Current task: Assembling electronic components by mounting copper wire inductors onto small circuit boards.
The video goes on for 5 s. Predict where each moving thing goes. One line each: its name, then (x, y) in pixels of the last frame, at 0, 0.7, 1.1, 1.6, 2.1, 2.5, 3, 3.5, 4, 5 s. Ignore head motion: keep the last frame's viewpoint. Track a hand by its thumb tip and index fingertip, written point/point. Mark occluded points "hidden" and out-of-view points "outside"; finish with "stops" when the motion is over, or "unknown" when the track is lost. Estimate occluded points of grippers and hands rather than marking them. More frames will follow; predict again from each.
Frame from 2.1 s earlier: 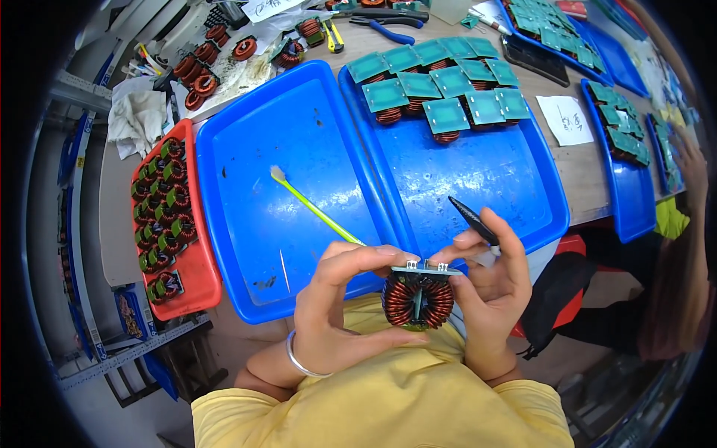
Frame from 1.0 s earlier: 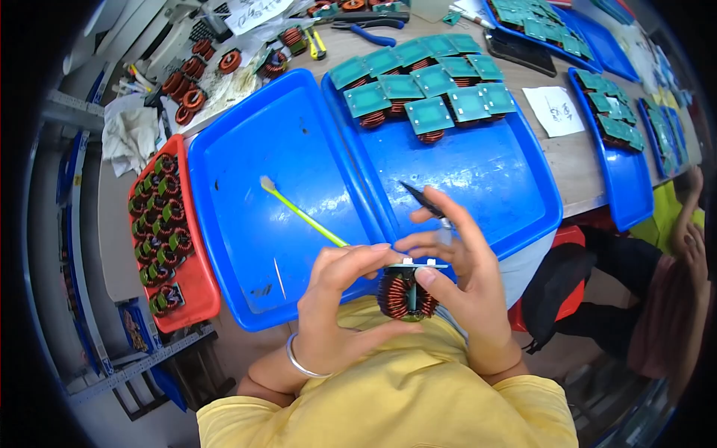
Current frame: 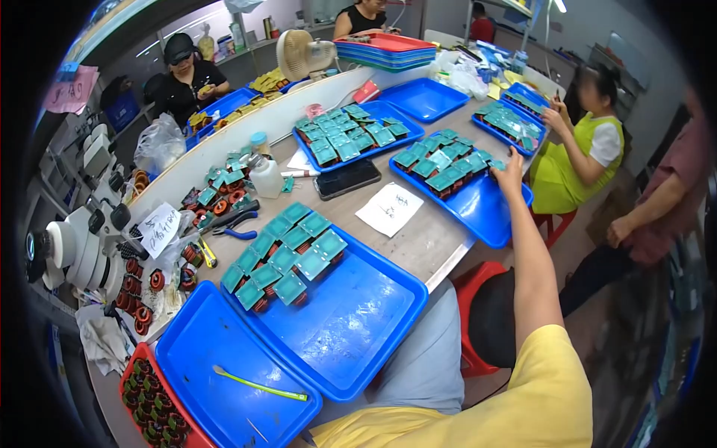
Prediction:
black tweezers: hidden hidden hidden (312, 298) (324, 331) (332, 351) (342, 354) (322, 350) (322, 351) (329, 354)
copper inductor on green circuit board: (329, 246) (329, 246) (325, 246) (326, 359) (321, 402) (314, 404) (311, 407) (308, 406) (303, 405) (300, 405)
left hand: outside outside outside (335, 401)/(301, 370) (348, 421)/(305, 386) (344, 421)/(301, 385) (343, 433)/(297, 381) (342, 437)/(301, 381) (335, 427)/(293, 384) (331, 433)/(283, 392)
right hand: (491, 167)/(511, 146) (341, 256)/(328, 206) (338, 249)/(323, 208) (349, 365)/(316, 283) (345, 402)/(333, 316) (339, 425)/(324, 348) (334, 429)/(332, 350) (333, 434)/(315, 346) (343, 428)/(321, 344) (333, 428)/(323, 349)

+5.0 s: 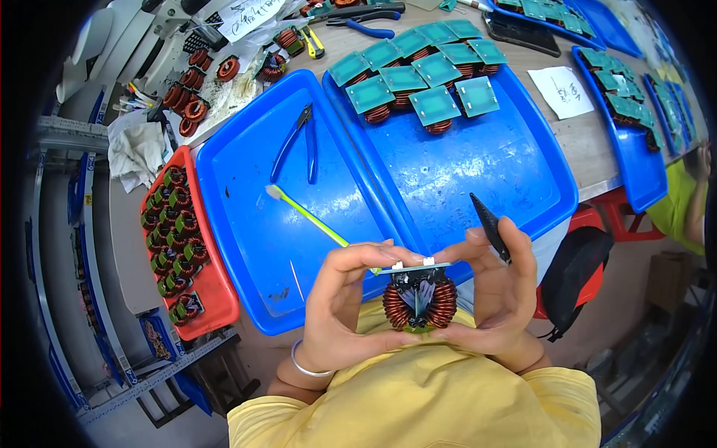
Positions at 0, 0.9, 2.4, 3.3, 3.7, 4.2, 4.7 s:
black tweezers: (491, 227) (498, 250) hidden (633, 148) (538, 183) (548, 213) (538, 237)
copper inductor on green circuit board: (419, 297) (419, 270) (655, 147) (653, 141) stops
copper inductor on green circuit board: (477, 97) (477, 97) (477, 97) (489, 130) (468, 257) (462, 275) (452, 286)
left hand: (420, 341)/(389, 260) (399, 293)/(405, 224) (372, 250)/(375, 206) (491, 148)/(478, 99) (432, 249)/(453, 203) (419, 275)/(425, 223) (434, 302)/(423, 238)
right hand: (425, 334)/(497, 218) (414, 328)/(487, 254) (650, 145)/(674, 138) (619, 154)/(648, 134) (463, 295)/(545, 180) (463, 309)/(553, 205) (448, 317)/(540, 233)

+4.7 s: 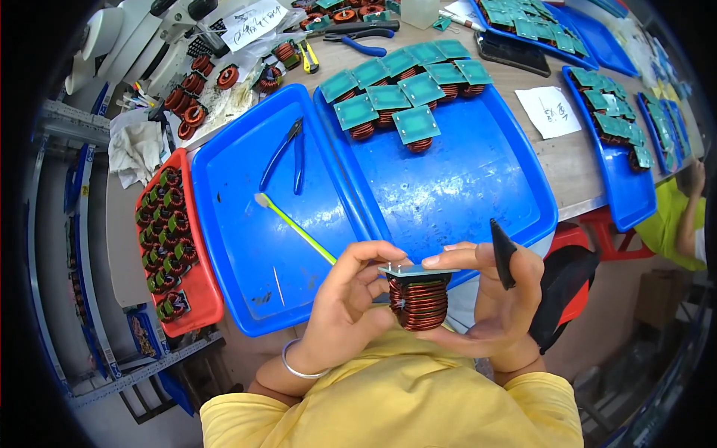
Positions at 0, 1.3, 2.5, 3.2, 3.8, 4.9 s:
black tweezers: (503, 253) (498, 232) (478, 225) (479, 241) (472, 208) hidden
copper inductor on green circuit board: (418, 296) (414, 288) (398, 280) (400, 295) (405, 284) (630, 152)
left hand: (401, 310)/(395, 251) (376, 292)/(371, 245) (352, 280)/(405, 248) (357, 293)/(401, 255) (379, 297)/(395, 245) (419, 151)/(420, 113)
right hand: (415, 326)/(501, 248) (414, 323)/(497, 224) (408, 315)/(484, 216) (402, 330)/(486, 230) (415, 339)/(480, 198) (626, 154)/(647, 135)

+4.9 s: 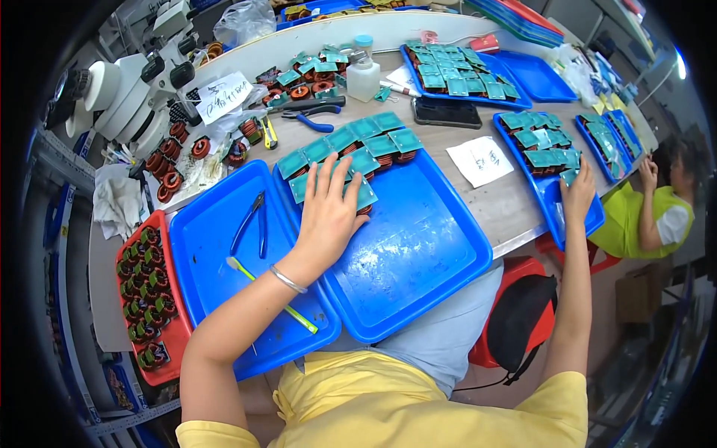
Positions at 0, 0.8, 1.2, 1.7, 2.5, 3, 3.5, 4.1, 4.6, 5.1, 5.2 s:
black tweezers: hidden (444, 218) (421, 259) (429, 293) (418, 275) (430, 275) (407, 287) (583, 184) hidden hidden hidden
copper inductor on green circuit board: (569, 177) (558, 189) stops
copper inductor on green circuit board: (361, 196) (368, 245) (362, 310) (357, 325) (357, 319) (364, 318) (364, 310) (566, 197) (577, 185) (574, 181) (575, 180)
left hand: (363, 216)/(361, 184) (361, 249)/(368, 225) (363, 327)/(364, 281) (361, 357)/(360, 297) (329, 328)/(369, 292) (334, 331)/(368, 297) (356, 337)/(354, 298) (323, 294)/(328, 257) (335, 277)/(342, 254) (317, 273)/(321, 254) (311, 271)/(313, 250)
right hand: (566, 180)/(584, 156) (413, 274)/(452, 212) (374, 341)/(423, 253) (371, 355)/(424, 287) (367, 359)/(423, 265) (370, 358)/(430, 267) (370, 361)/(414, 283) (554, 201)/(587, 175) (567, 188)/(583, 167) (579, 181)/(592, 163) (580, 182)/(595, 162)

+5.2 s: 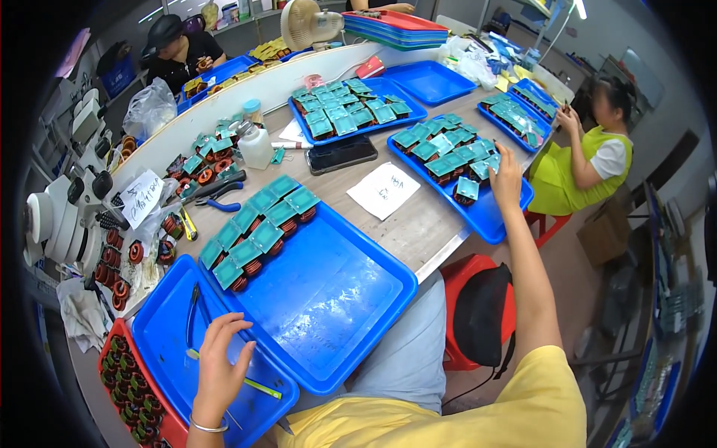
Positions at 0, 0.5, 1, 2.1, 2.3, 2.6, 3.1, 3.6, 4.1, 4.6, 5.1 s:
black tweezers: hidden hidden (461, 189) (330, 334) (333, 333) (324, 344) (322, 326) (329, 327) (338, 331) (341, 332) (338, 338)
copper inductor on green circuit board: (466, 190) (467, 179) hidden (431, 203) stops
copper inductor on green circuit board: (247, 255) (246, 255) (264, 282) (310, 393) (310, 390) (310, 397) (305, 394) (307, 390) (310, 399) stops
left hand: (252, 348)/(246, 330) (254, 271)/(235, 242) (275, 306)/(249, 268) (289, 414)/(292, 366) (291, 410)/(291, 365) (309, 420)/(292, 373) (277, 405)/(293, 368) (273, 401)/(293, 362) (280, 413)/(290, 374) (298, 411)/(292, 378) (296, 412)/(285, 379)
right hand: (491, 168)/(499, 144) (468, 186)/(474, 154) (447, 205)/(458, 180) (325, 412)/(327, 331) (324, 413)/(332, 329) (321, 424)/(317, 344) (318, 421)/(313, 329) (324, 419)/(325, 324) (326, 425)/(331, 330) (328, 428)/(338, 328) (320, 423)/(329, 340)

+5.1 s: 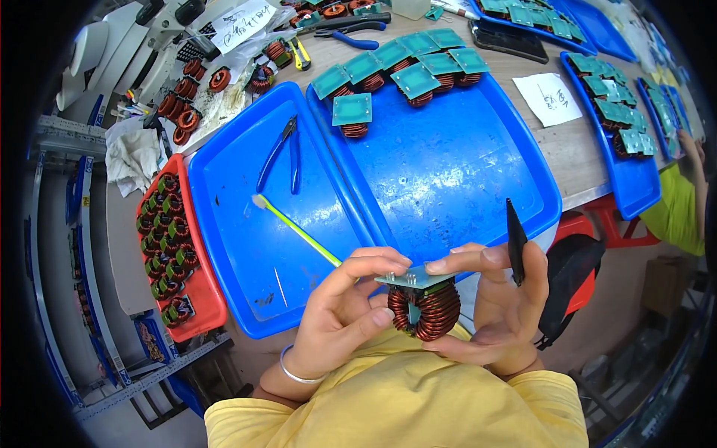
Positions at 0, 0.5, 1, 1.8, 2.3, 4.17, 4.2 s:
black tweezers: (515, 240) (456, 240) (500, 208) (488, 215) (481, 215) (493, 209) (495, 211)
copper inductor on green circuit board: (423, 304) (408, 289) (411, 290) (405, 289) (401, 282) hidden hidden
copper inductor on green circuit board: (352, 113) (352, 113) (352, 113) (352, 113) (352, 113) (432, 273) (433, 276)
left hand: (391, 319)/(397, 268) (390, 312)/(408, 246) (367, 291)/(423, 251) (361, 288)/(427, 251) (350, 263)/(443, 260) (420, 317)/(424, 238) (419, 321)/(425, 241)
right hand: (415, 343)/(520, 240) (398, 336)/(446, 249) (457, 293)/(505, 199) (463, 294)/(492, 208) (461, 293)/(490, 209) (439, 320)/(505, 199) (440, 323)/(506, 203)

